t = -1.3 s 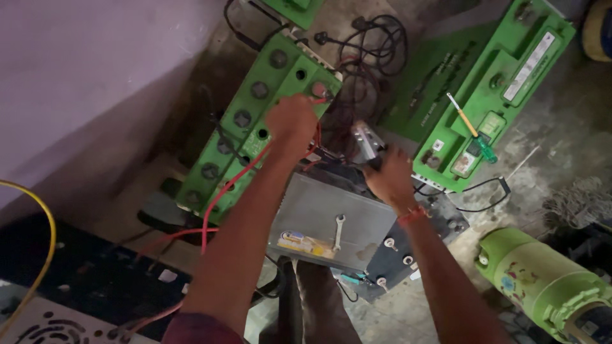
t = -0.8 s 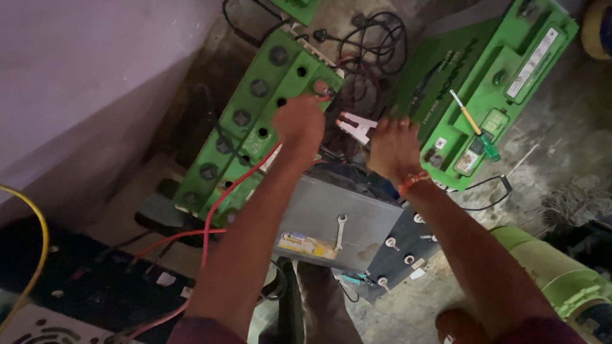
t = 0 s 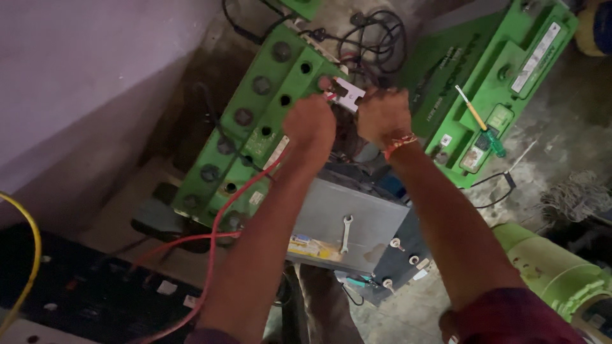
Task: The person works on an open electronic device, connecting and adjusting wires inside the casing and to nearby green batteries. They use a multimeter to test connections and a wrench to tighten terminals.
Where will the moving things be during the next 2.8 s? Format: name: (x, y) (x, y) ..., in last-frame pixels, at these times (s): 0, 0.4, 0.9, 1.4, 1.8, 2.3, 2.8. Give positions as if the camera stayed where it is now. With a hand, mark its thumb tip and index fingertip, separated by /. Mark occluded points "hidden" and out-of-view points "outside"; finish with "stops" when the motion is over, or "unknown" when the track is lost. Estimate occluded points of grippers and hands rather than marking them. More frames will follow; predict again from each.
left hand: (322, 99)/(319, 112) (321, 97)/(320, 112) (321, 99)/(319, 111) (326, 101)/(321, 112) (320, 107)/(318, 114) (320, 110)/(317, 115) (312, 126)/(311, 129)
right hand: (362, 115)/(368, 108) (357, 115)/(371, 108) (358, 117)/(367, 109) (358, 115)/(368, 88) (355, 129)/(378, 83) (352, 147)/(379, 95) (358, 153)/(389, 111)

